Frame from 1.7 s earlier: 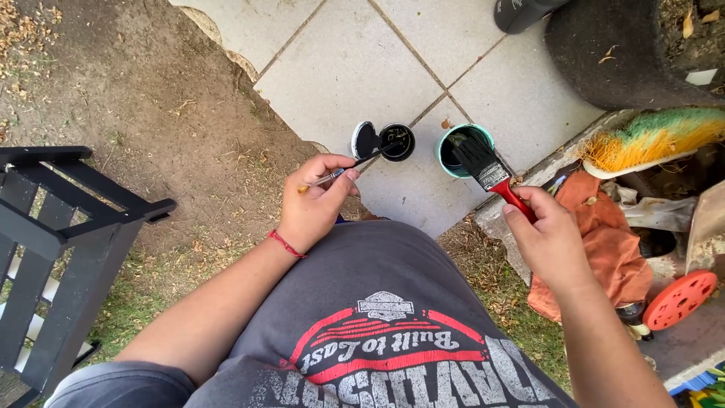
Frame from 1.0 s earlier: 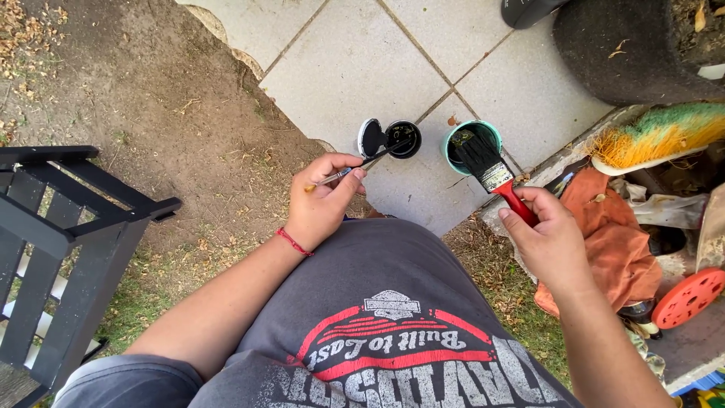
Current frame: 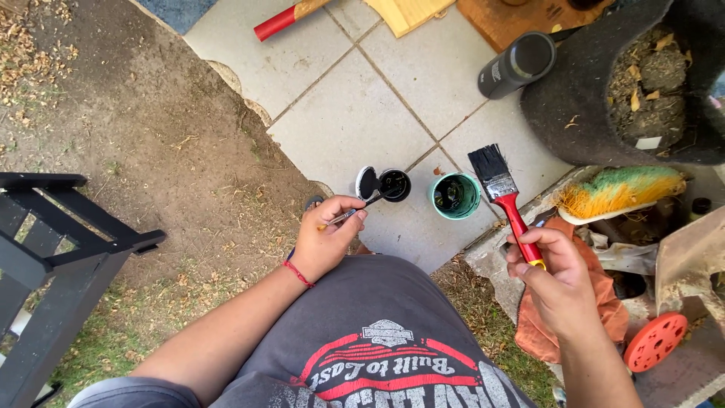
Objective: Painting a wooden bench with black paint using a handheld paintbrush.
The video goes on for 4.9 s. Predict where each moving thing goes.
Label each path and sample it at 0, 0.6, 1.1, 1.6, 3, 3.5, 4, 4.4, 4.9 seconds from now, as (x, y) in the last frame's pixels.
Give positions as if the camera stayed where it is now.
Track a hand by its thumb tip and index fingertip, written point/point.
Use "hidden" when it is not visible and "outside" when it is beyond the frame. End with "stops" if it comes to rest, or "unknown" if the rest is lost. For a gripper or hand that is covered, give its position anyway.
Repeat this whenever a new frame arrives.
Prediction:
wide red-handled paintbrush: (505, 199) (538, 57) outside outside outside outside outside outside (422, 16)
right hand: (519, 267)/(522, 242) (557, 100)/(574, 84) outside outside outside outside (462, 0)/outside (438, 4)/outside (427, 17)/(431, 7)

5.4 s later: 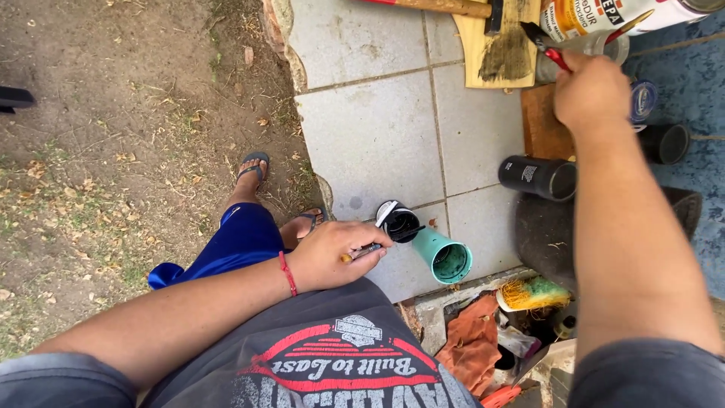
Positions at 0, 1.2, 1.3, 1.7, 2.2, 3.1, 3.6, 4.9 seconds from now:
wide red-handled paintbrush: (555, 54) (524, 71) (522, 70) (503, 69) (559, 50) (522, 69) (563, 27) (539, 28)
thin black artist's brush: (383, 243) (381, 238) (380, 236) (381, 234) (378, 237) (384, 232) (376, 241) (359, 226)
left hand: (381, 253)/(392, 246) (378, 248)/(387, 242) (378, 247)/(387, 241) (378, 245)/(387, 238) (375, 245)/(384, 240) (382, 240)/(391, 235) (373, 252)/(383, 248) (357, 238)/(365, 233)
right hand: (559, 78)/(564, 55) (533, 71)/(549, 73) (540, 77)/(554, 76) (534, 77)/(536, 72) (581, 81)/(583, 63) (554, 80)/(547, 87) (580, 49)/(577, 33) (545, 56)/(552, 57)

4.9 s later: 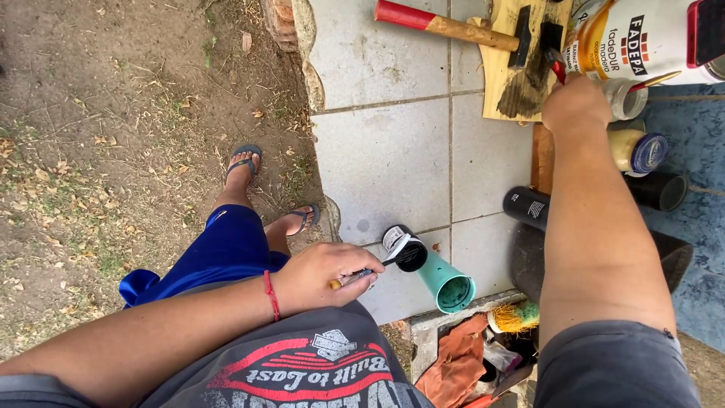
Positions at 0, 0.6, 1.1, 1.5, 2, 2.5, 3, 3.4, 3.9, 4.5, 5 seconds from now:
wide red-handled paintbrush: (557, 66) (547, 120) (565, 110) (446, 32) (377, 30) (470, 82) (525, 309) (470, 365) outside outside (562, 393)
thin black artist's brush: (376, 267) (381, 280) (387, 285) (368, 273) (353, 263) (371, 290) (370, 305) (442, 380) outside outside outside
hammer with red and wood handle: (452, 28) (452, 28) (452, 28) (452, 28) (399, 36) (396, 43) stops
left hand: (373, 280)/(381, 275) (381, 290)/(390, 286) (383, 295)/(394, 289) (364, 283)/(372, 279) (350, 273)/(359, 268) (371, 300)/(382, 295) (363, 315)/(368, 305) (421, 393)/(429, 390) outside outside outside
right hand: (560, 94)/(565, 95) (550, 139)/(559, 147) (561, 145)/(558, 143) (436, 47)/(474, 7) (374, 56)/(377, 36) (445, 82)/(472, 101) (514, 330)/(516, 314) (480, 398)/(477, 360) outside outside/(556, 407) outside/(570, 391)

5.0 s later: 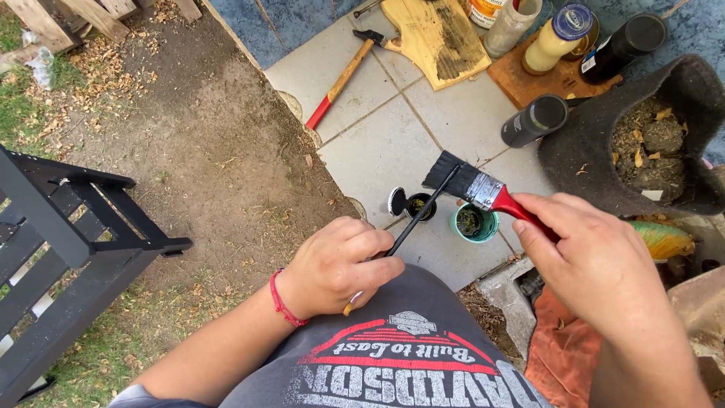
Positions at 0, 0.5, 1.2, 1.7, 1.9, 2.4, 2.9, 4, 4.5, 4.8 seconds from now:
wide red-handled paintbrush: (498, 198) (517, 216) (526, 205) (541, 191) (513, 217) (541, 191) (493, 221) (551, 228) (630, 237) (613, 285)
thin black artist's brush: (403, 235) (368, 209) (376, 224) (396, 235) (394, 211) (412, 222) (444, 225) (467, 232) (473, 233) (487, 229)
left hand: (383, 270)/(399, 265) (359, 240)/(375, 239) (360, 252)/(381, 260) (372, 264)/(390, 269) (375, 255)/(393, 247) (373, 262)/(396, 258) (390, 266)/(411, 263) (399, 272)/(423, 268) (431, 251)/(446, 252) (467, 228)/(468, 235)
right hand: (521, 224)/(514, 198) (531, 236)/(521, 210) (540, 228)/(528, 199) (549, 212)/(542, 190) (524, 240)/(504, 239) (549, 211)/(533, 214) (508, 236)/(482, 237) (576, 247)/(567, 221) (640, 252)/(648, 232) (617, 303)/(629, 283)

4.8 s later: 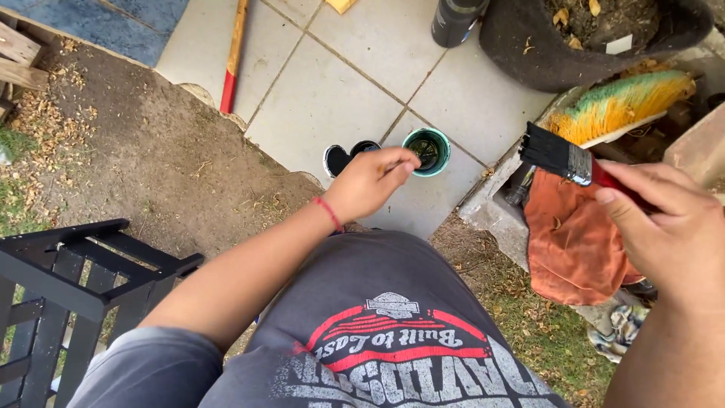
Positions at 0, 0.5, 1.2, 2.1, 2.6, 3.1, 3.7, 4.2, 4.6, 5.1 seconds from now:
wide red-handled paintbrush: (591, 171) (627, 222) (631, 277) (556, 216) (459, 158) (382, 111) (115, 300) outside outside outside
thin black artist's brush: (421, 162) (476, 91) (476, 91) (476, 91) (476, 91) hidden hidden hidden hidden hidden
teal plastic cup: (426, 152) (426, 152) (457, 131) (501, 112) (501, 112) (501, 112) hidden hidden hidden hidden
black paint container with flip lid: (364, 150) (364, 150) (364, 150) (364, 150) (315, 189) (108, 339) outside outside outside outside
left hand: (411, 164)/(418, 169) (409, 191)/(400, 148) (455, 157)/(457, 78) (372, 197)/(342, 154) (328, 201)/(303, 159) (133, 334)/(82, 324) outside outside outside outside
right hand: (599, 191)/(609, 163) (617, 239)/(636, 212) (616, 294)/(640, 272) (563, 280)/(550, 262) unknown

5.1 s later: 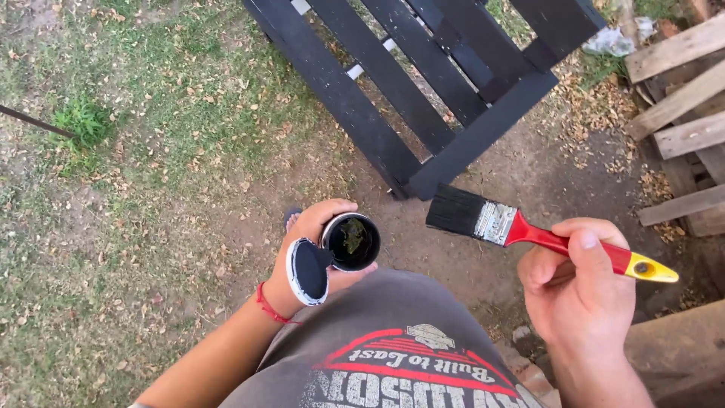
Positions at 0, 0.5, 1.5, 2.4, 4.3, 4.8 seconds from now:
wide red-handled paintbrush: (527, 231) (311, 52) (174, 17) (189, 21) (260, 104) hidden
black paint container with flip lid: (350, 241) (177, 93) (117, 51) (123, 52) outside outside
left hand: (372, 263)/(354, 208) (191, 118)/(167, 54) (130, 71)/(111, 11) (134, 75)/(120, 11) (62, 0)/outside outside
right hand: (583, 234)/(561, 233) (327, 70)/(328, 69) (170, 52)/(155, 40) (185, 51)/(180, 62) (182, 198)/(256, 201) unknown

